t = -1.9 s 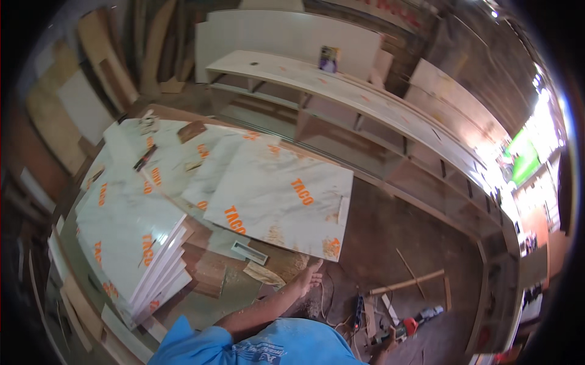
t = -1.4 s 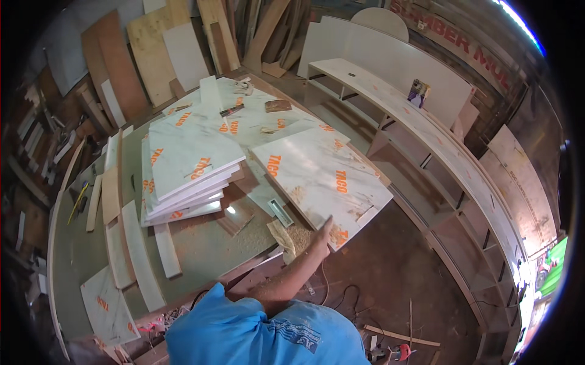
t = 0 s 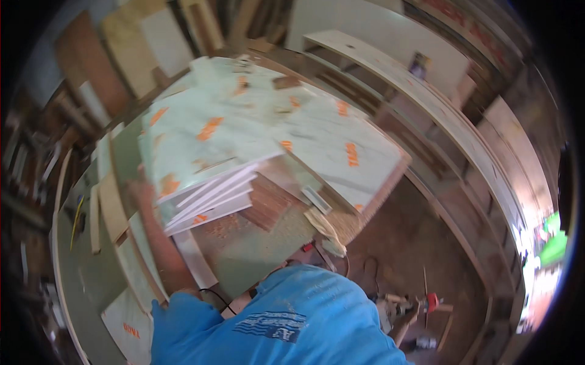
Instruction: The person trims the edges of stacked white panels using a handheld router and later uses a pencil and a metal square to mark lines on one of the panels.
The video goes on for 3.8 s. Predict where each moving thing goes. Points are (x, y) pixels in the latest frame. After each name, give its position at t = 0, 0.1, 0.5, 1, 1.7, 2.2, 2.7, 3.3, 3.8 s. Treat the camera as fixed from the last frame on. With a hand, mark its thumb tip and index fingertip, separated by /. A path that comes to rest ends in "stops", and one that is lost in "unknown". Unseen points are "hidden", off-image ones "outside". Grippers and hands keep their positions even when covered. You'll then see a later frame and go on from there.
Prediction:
red and silver handheld router: (416, 306) (417, 308) (402, 332) (390, 355) (453, 252) (443, 198) (433, 192) stops
white marble-patterned TACO panel: (329, 146) (329, 146) (344, 148) (346, 154) (381, 169) (376, 180) (376, 182) stops
left hand: (145, 167)/(135, 179) (137, 166)/(131, 178) (301, 143)/(291, 141) (298, 126)/(280, 122) (339, 133)/(328, 123) (394, 143)/(389, 132) stops
right hand: (417, 301)/(417, 300) (419, 303)/(417, 302) (402, 327)/(398, 327) (392, 349)/(387, 350) (448, 248)/(447, 248) (439, 193)/(439, 192) (423, 189)/(429, 188) (421, 191)/(429, 189) (425, 195)/(426, 193)

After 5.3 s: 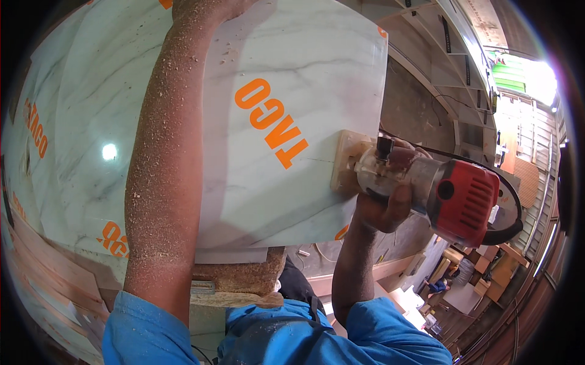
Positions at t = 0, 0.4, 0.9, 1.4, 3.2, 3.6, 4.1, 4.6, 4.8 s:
red and silver handheld router: (425, 185) (422, 185) (435, 150) (441, 105) (439, 90) (434, 93) (440, 101) (433, 162) (434, 146)
right hand: (400, 188)/(423, 145) (405, 190)/(418, 147) (415, 147)/(423, 123) (427, 93)/(428, 82) (405, 74)/(418, 64) (412, 78)/(418, 68) (422, 85)/(424, 81) (409, 152)/(416, 132) (413, 138)/(417, 117)

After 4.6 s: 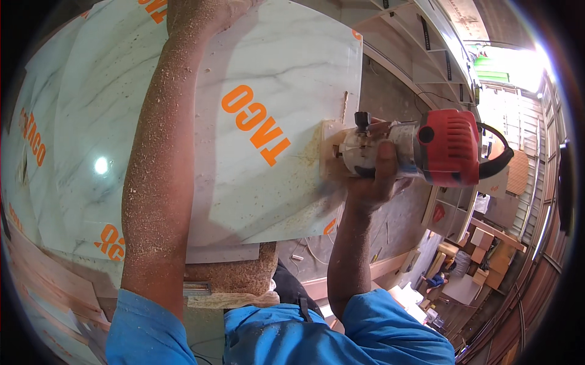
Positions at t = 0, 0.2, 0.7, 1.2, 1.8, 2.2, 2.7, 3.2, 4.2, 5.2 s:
red and silver handheld router: (408, 149) (408, 134) (408, 94) (406, 74) (403, 67) (404, 67) (403, 70) (407, 96) (401, 150) (403, 73)
left hand: outside outside (245, 0)/outside outside outside outside stops
right hand: (383, 142)/(390, 124) (386, 129)/(390, 110) (392, 82)/(395, 76) (385, 61)/(394, 56) (381, 52)/(390, 47) (378, 49)/(402, 47) (371, 54)/(391, 50) (377, 83)/(390, 77) (375, 142)/(378, 122) (370, 60)/(388, 55)

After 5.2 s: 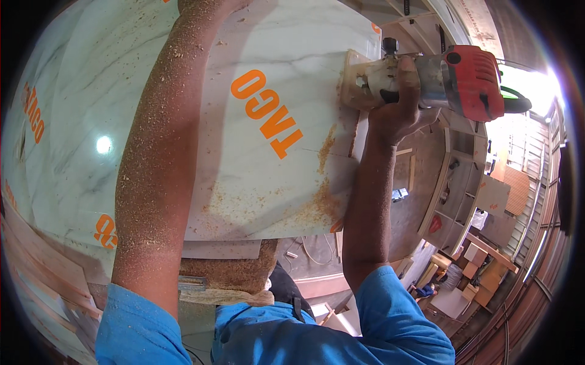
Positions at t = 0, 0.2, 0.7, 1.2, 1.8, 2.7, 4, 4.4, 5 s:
red and silver handheld router: (428, 82) (431, 105) (420, 162) (422, 148) (426, 82) (424, 150) (424, 153) (427, 109) (428, 87)
right hand: (396, 64)/(414, 62) (406, 87)/(415, 81) (397, 153)/(402, 129) (393, 137)/(412, 116) (407, 68)/(413, 63) (404, 134)/(402, 115) (400, 142)/(408, 118) (406, 92)/(415, 82) (406, 67)/(415, 64)

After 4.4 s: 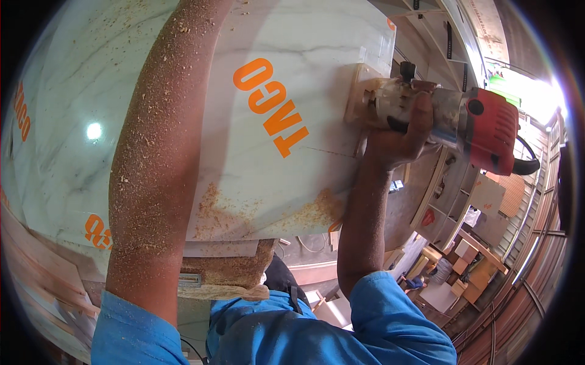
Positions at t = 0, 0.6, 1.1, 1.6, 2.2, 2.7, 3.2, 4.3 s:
red and silver handheld router: (441, 116) (444, 93) (468, 95) (440, 182) (407, 210) (407, 210) (392, 235) (399, 254)
white marble-patterned TACO panel: (262, 106) (264, 105) (240, 92) (201, 88) (185, 68) (27, 244) hidden hidden
white marble-patterned TACO panel: (221, 248) (221, 248) (221, 248) (221, 248) (221, 248) (221, 248) (221, 248) (163, 100)
left hand: outside outside outside (300, 197)/(273, 182) (296, 202)/(295, 176) unknown
right hand: (422, 97)/(430, 86) (423, 70)/(431, 67) (455, 76)/(462, 72) (440, 180)/(435, 175) (410, 202)/(402, 199) (410, 204)/(400, 200) (397, 232)/(389, 222) (399, 250)/(391, 249)

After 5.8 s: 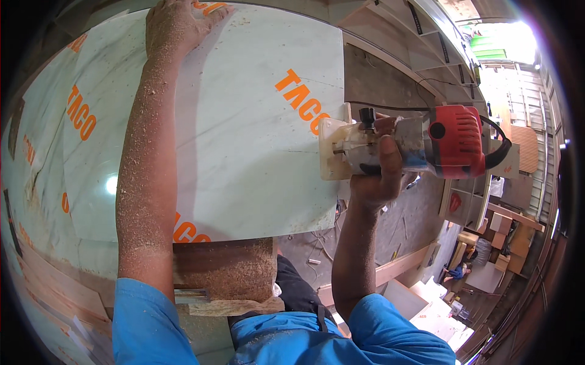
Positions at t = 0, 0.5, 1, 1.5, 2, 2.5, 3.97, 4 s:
red and silver handheld router: (409, 143) (401, 142) (397, 145) (397, 148) (390, 140) (390, 106) (386, 58) (386, 57)
right hand: (382, 140)/(388, 121) (370, 140)/(389, 117) (364, 144)/(378, 121) (362, 148)/(374, 121) (357, 140)/(377, 116) (358, 105)/(374, 88) (354, 49)/(384, 44) (354, 49)/(384, 44)

